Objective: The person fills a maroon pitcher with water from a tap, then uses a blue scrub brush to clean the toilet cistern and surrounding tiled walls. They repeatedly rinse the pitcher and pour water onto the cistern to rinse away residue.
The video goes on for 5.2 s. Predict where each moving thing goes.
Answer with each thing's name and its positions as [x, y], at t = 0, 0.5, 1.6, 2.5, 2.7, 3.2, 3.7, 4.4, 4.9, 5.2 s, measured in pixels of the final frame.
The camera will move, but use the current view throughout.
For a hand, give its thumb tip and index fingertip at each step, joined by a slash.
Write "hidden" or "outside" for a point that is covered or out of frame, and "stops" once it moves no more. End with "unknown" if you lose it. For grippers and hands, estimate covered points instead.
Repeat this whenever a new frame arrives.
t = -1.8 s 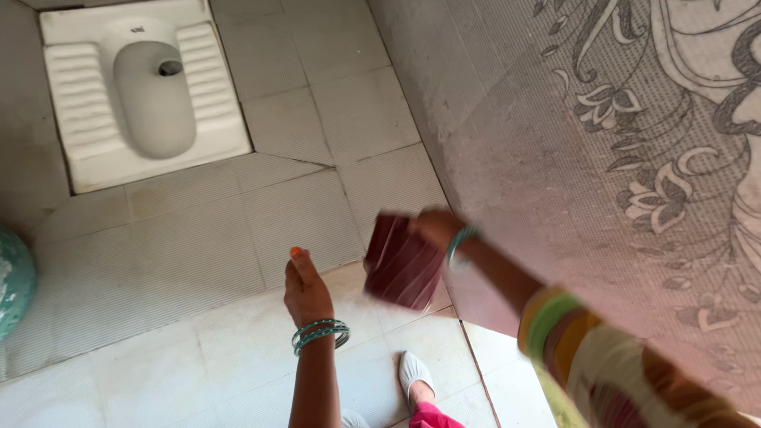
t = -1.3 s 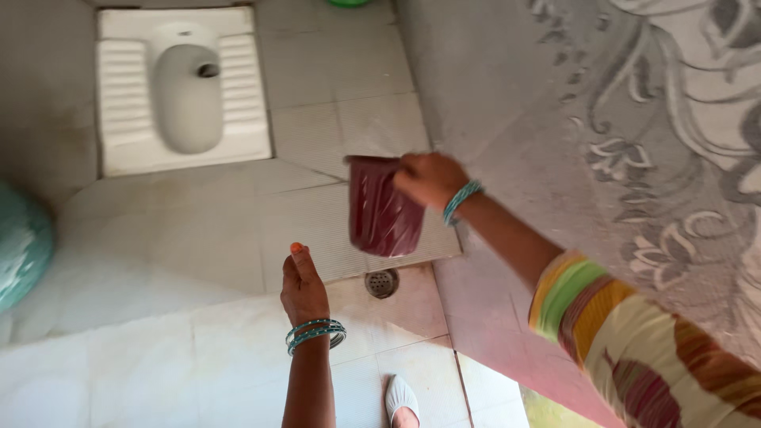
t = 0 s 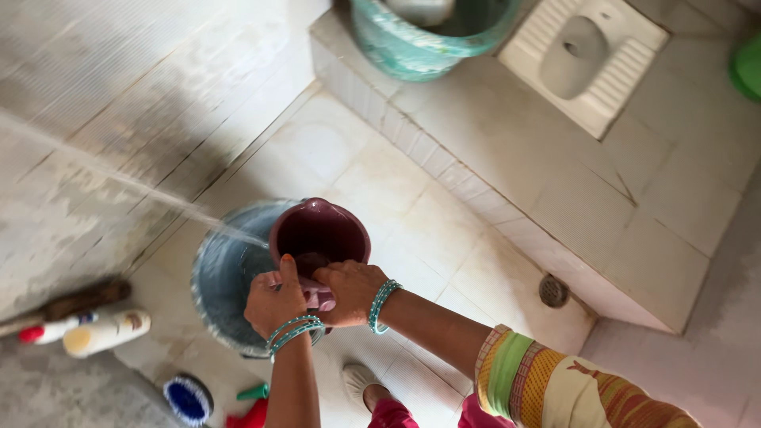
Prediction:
maroon plastic pitcher: [319, 246] [295, 230] [316, 257] [264, 259] [243, 274] [225, 271] [324, 185] outside outside outside
left hand: [286, 256]/[280, 276] [256, 302]/[245, 303] [254, 297]/[229, 282] [249, 292]/[217, 285] [232, 294]/[212, 305] [186, 306]/[196, 334] [239, 186]/[253, 202] outside outside outside
right hand: [311, 323]/[322, 282] [303, 244]/[301, 241] [307, 286]/[306, 282] [290, 274]/[290, 276] [278, 295]/[278, 292] [282, 303]/[274, 297] [396, 262]/[386, 233] outside outside outside

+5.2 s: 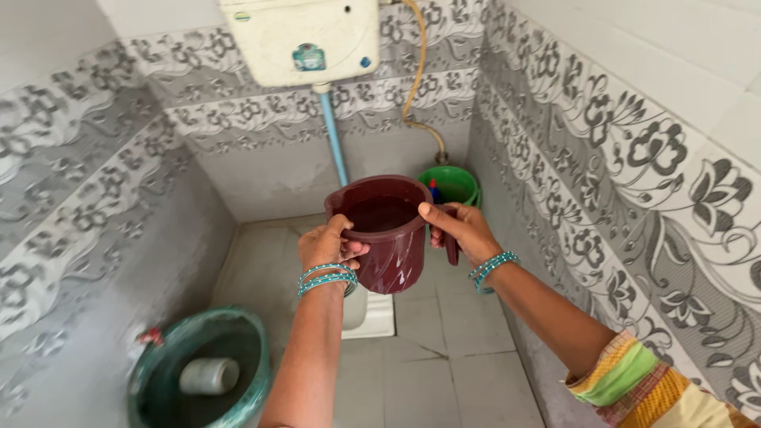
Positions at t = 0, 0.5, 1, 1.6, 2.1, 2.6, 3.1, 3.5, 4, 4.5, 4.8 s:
maroon plastic pitcher: [384, 232] [399, 143] [378, 60] outside outside outside outside outside [286, 1] outside outside
left hand: [347, 222]/[345, 231] [368, 133]/[369, 142] [342, 57]/[351, 79] outside outside outside outside outside outside outside outside
right hand: [425, 206]/[431, 222] [425, 126]/[432, 133] [399, 45]/[408, 54] outside outside outside outside outside outside outside outside

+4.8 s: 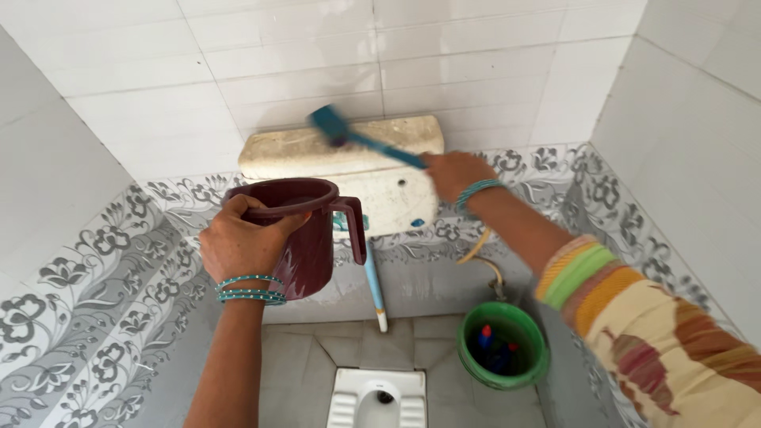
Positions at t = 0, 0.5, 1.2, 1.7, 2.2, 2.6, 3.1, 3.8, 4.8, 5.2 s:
maroon plastic pitcher: [294, 237] [302, 246] [312, 241] [297, 240] [287, 233] [275, 223] [268, 229] [223, 138] [285, 212] [286, 212]
blue long-handled scrub brush: [383, 149] [418, 152] [428, 166] [367, 157] [352, 140] [306, 142] [306, 138] [346, 137] [435, 127] [385, 137]
left hand: [305, 216]/[271, 217] [315, 225]/[280, 224] [323, 219]/[287, 218] [308, 220]/[274, 220] [294, 212]/[262, 215] [282, 205]/[251, 213] [281, 206]/[243, 213] [268, 121]/[221, 116] [297, 187]/[266, 193] [299, 188]/[269, 193]
right hand: [431, 169]/[424, 161] [461, 181]/[460, 172] [469, 201]/[468, 184] [412, 183]/[413, 175] [390, 165]/[387, 156] [355, 157]/[346, 146] [353, 149]/[345, 145] [383, 147]/[374, 139] [491, 149]/[478, 129] [443, 160]/[428, 139]

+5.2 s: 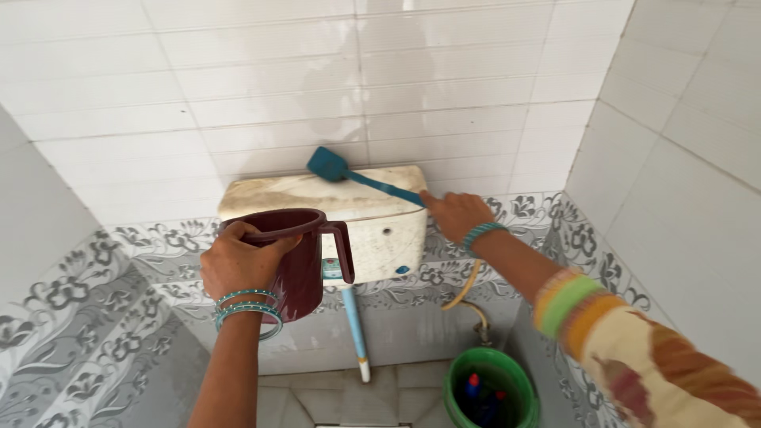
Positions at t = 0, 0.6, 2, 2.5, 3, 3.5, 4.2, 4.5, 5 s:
maroon plastic pitcher: [283, 263] [323, 254] [368, 259] [367, 276] [351, 302] [319, 313] [302, 305] [289, 296] [288, 275]
blue long-handled scrub brush: [383, 188] [415, 197] [463, 204] [459, 213] [452, 234] [453, 237] [368, 237] [375, 226] [347, 206]
left hand: [298, 239]/[266, 243] [342, 232]/[310, 230] [384, 241]/[353, 242] [384, 255]/[347, 251] [368, 283]/[331, 281] [337, 293]/[302, 292] [315, 284]/[281, 285] [301, 275]/[267, 276] [298, 254]/[263, 259]
right hand: [438, 211]/[423, 190] [485, 233]/[470, 209] [506, 245]/[499, 241] [486, 254]/[482, 247] [478, 297]/[482, 274] [482, 294]/[484, 275] [416, 288]/[414, 263] [429, 265]/[425, 245] [406, 229]/[396, 219]

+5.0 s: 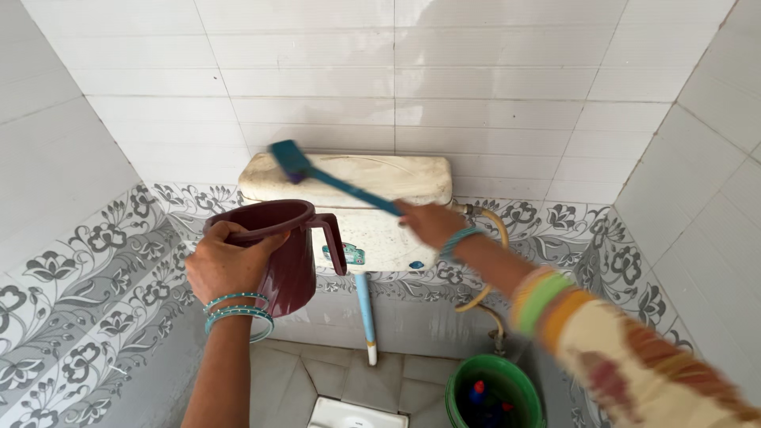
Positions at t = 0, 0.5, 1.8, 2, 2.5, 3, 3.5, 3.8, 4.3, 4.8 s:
maroon plastic pitcher: [272, 256] [270, 259] [240, 281] [238, 278] [230, 278] [226, 274] [230, 277] [228, 267] [209, 262] [211, 264]
blue long-handled scrub brush: [348, 189] [331, 190] [331, 183] [292, 187] [334, 175] [351, 184] [301, 188] [294, 176] [272, 179] [291, 154]
left hand: [283, 236]/[249, 237] [277, 238]/[241, 241] [248, 257]/[213, 266] [248, 258]/[215, 267] [240, 256]/[205, 263] [240, 254]/[205, 257] [244, 255]/[209, 258] [240, 245]/[206, 248] [219, 238]/[183, 249] [221, 242]/[186, 250]
right hand: [406, 219]/[398, 208] [378, 214]/[373, 203] [394, 193]/[383, 180] [343, 201]/[337, 190] [385, 190]/[380, 182] [395, 205]/[391, 197] [351, 203]/[350, 195] [343, 190]/[341, 182] [323, 181]/[317, 175] [337, 166]/[334, 161]

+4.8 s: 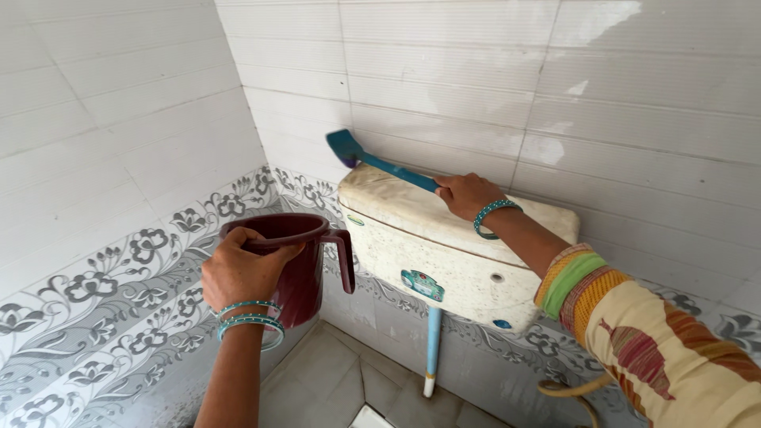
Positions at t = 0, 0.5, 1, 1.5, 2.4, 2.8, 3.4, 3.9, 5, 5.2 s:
maroon plastic pitcher: [284, 269] [297, 263] [298, 267] [295, 267] [336, 243] [320, 248] [313, 249] [285, 192] [297, 243] [297, 222]
blue long-handled scrub brush: [394, 170] [399, 187] [403, 180] [382, 188] [444, 172] [433, 178] [432, 181] [420, 189] [436, 200] [435, 202]
left hand: [299, 249]/[267, 248] [311, 243]/[281, 242] [313, 246]/[280, 243] [310, 247]/[279, 243] [354, 227]/[323, 223] [337, 227]/[305, 223] [334, 229]/[303, 223] [333, 183]/[318, 169] [326, 217]/[290, 208] [340, 213]/[307, 195]
right hand: [439, 194]/[437, 186] [455, 207]/[451, 197] [448, 205]/[445, 197] [438, 207]/[435, 195] [504, 194]/[497, 179] [494, 201]/[486, 185] [488, 207]/[482, 195] [473, 219]/[467, 206] [492, 240]/[488, 226] [490, 241]/[486, 227]

